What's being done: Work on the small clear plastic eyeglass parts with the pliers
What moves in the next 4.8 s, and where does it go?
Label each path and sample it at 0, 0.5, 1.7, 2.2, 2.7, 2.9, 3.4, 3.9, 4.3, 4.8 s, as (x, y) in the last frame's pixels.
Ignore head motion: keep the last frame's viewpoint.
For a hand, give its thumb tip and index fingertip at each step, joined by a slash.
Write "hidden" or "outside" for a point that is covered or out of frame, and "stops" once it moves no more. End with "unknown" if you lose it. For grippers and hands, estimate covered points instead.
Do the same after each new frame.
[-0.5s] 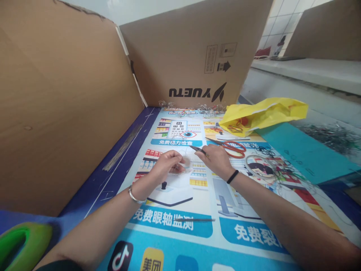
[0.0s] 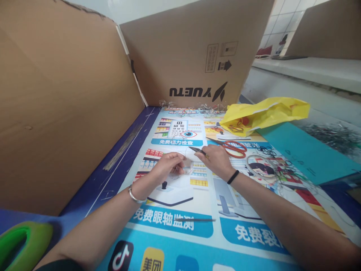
small black pliers: (199, 151) (198, 152) (193, 159) stops
right hand: (196, 153)/(203, 155) (195, 155)/(202, 156) (195, 162)/(201, 158) stops

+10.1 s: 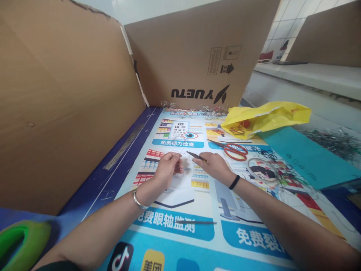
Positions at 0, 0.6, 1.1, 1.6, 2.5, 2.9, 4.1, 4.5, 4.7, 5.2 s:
left hand: (181, 156)/(181, 158) (180, 157)/(180, 153) (182, 156)/(181, 151) (186, 158)/(183, 159) (184, 157)/(183, 157) (186, 158)/(182, 158) (185, 159)/(179, 160) (186, 161)/(184, 161) (185, 163)/(185, 164) (186, 162)/(189, 163)

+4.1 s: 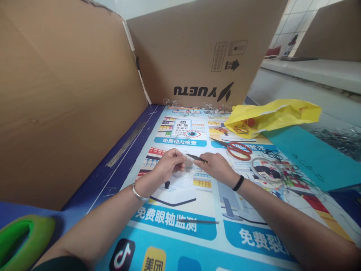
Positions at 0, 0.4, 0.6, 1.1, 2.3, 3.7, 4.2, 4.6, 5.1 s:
left hand: (187, 158)/(181, 159) (188, 160)/(186, 160) (187, 161)/(187, 162) (189, 160)/(191, 161) (189, 160)/(187, 164) (185, 161)/(185, 163) (186, 160)/(184, 163) (186, 158)/(187, 160) (186, 159)/(184, 163)

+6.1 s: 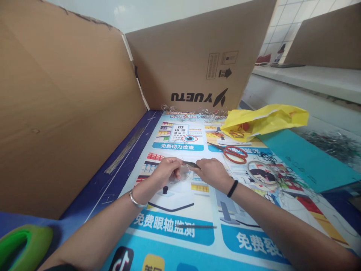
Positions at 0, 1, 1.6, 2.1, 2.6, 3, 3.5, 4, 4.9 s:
clear plastic eyeglass part: (184, 169) (185, 169) (185, 168) (185, 168) (185, 165) (179, 162) (156, 145) hidden hidden
clear plastic eyeglass part: hidden hidden hidden hidden hidden hidden hidden (167, 160) (182, 173)
left hand: (182, 164)/(182, 167) (183, 164)/(182, 166) (182, 164)/(182, 166) (182, 164)/(182, 167) (183, 160)/(183, 164) (175, 151)/(177, 156) (151, 138)/(153, 140) (170, 153)/(169, 159) (183, 164)/(182, 171)

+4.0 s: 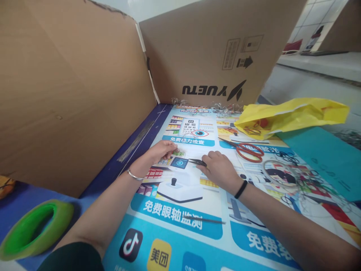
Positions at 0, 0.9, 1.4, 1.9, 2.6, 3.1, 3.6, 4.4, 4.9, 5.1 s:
small black pliers: (199, 163) (204, 163) (206, 161) (206, 157) (206, 157) (205, 158) (206, 157) (204, 158) (200, 160) (200, 160)
clear plastic eyeglass part: (177, 153) (192, 166) stops
left hand: (179, 146)/(178, 152) (193, 157)/(192, 165) (193, 157)/(191, 164) (192, 158)/(189, 162) (190, 159)/(188, 162) (190, 158)/(187, 162) (191, 158)/(188, 162) (190, 157)/(190, 161) (191, 158)/(190, 164) (191, 158)/(189, 164)
right hand: (199, 166)/(205, 163) (204, 165)/(213, 166) (205, 164)/(214, 166) (206, 160)/(214, 161) (206, 159)/(214, 159) (207, 161)/(214, 160) (206, 160)/(214, 159) (204, 161)/(211, 160) (202, 164)/(208, 161) (202, 164)/(209, 161)

